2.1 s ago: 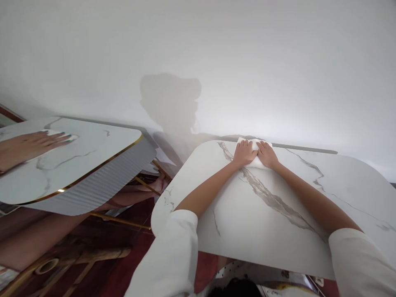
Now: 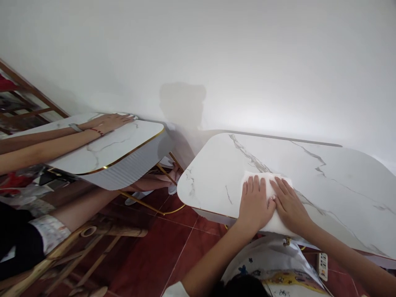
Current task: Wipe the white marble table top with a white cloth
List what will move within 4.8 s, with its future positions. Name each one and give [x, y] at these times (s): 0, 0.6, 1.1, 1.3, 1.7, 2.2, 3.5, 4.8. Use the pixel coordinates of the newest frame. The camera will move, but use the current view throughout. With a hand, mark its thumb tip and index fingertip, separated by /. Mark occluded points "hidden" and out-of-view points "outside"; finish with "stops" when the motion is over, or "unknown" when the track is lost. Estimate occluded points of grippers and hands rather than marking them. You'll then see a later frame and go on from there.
white cloth: [270, 201] [276, 180] [271, 155] [270, 150] [270, 145] [275, 145] [280, 187] [285, 207]
left hand: [270, 198]/[264, 179] [277, 178]/[270, 165] [273, 150]/[269, 146] [271, 146]/[268, 141] [270, 141]/[267, 138] [278, 142]/[274, 138] [281, 185]/[276, 170] [285, 200]/[284, 184]
right hand: [275, 197]/[269, 182] [280, 176]/[275, 167] [275, 149]/[271, 144] [274, 145]/[271, 140] [273, 141]/[269, 137] [280, 141]/[276, 137] [286, 184]/[282, 171] [292, 202]/[287, 185]

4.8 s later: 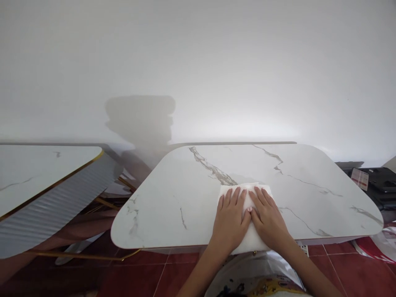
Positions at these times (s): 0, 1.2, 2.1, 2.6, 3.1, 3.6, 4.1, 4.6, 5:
white cloth: [247, 216] [250, 162] [252, 152] [253, 154] [258, 176] [262, 199] [273, 212] [273, 191] [268, 171]
left hand: [246, 209]/[246, 191] [249, 158]/[251, 151] [252, 147]/[252, 144] [253, 151]/[254, 145] [257, 173]/[258, 163] [262, 198]/[260, 181] [275, 209]/[269, 189] [275, 188]/[272, 174] [271, 167]/[269, 159]
right hand: [253, 209]/[249, 191] [254, 157]/[250, 153] [256, 147]/[252, 143] [257, 150]/[255, 146] [262, 172]/[258, 164] [268, 196]/[263, 183] [279, 205]/[271, 190] [278, 186]/[271, 174] [273, 166]/[268, 158]

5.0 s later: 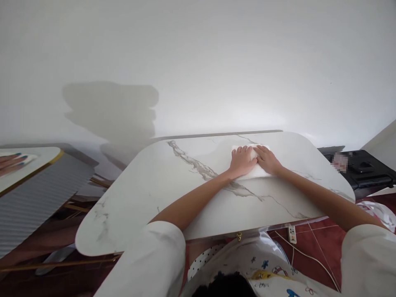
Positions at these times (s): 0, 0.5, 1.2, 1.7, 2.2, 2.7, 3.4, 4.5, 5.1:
white cloth: [253, 162] [249, 149] [248, 141] [253, 146] [257, 159] [265, 178] [274, 194] [266, 156] [260, 144]
left hand: [255, 157]/[253, 149] [251, 143]/[250, 137] [249, 137]/[248, 133] [255, 142]/[255, 137] [259, 154]/[258, 146] [267, 175]/[263, 162] [277, 192]/[271, 174] [269, 151]/[266, 144] [265, 139]/[261, 134]
right hand: [257, 156]/[252, 149] [254, 142]/[249, 137] [251, 136]/[248, 132] [259, 142]/[255, 136] [262, 153]/[257, 146] [269, 173]/[264, 162] [279, 189]/[273, 175] [269, 150]/[263, 143] [265, 139]/[260, 133]

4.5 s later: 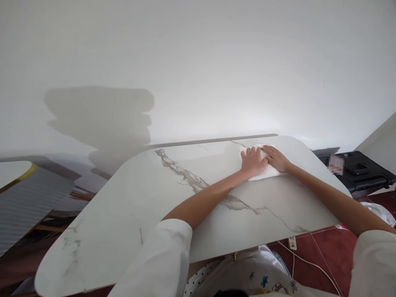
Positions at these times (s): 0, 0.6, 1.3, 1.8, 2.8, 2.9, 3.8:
white cloth: [262, 163] [256, 149] [261, 148] [266, 158] [291, 199] [292, 199] [290, 174]
left hand: [265, 158]/[261, 150] [260, 144]/[256, 139] [266, 141]/[261, 137] [271, 153]/[266, 145] [297, 196]/[287, 177] [300, 199]/[289, 179] [295, 170]/[287, 158]
right hand: [265, 156]/[258, 148] [260, 144]/[255, 137] [266, 141]/[261, 136] [271, 151]/[266, 145] [297, 194]/[289, 176] [299, 195]/[290, 177] [293, 167]/[286, 158]

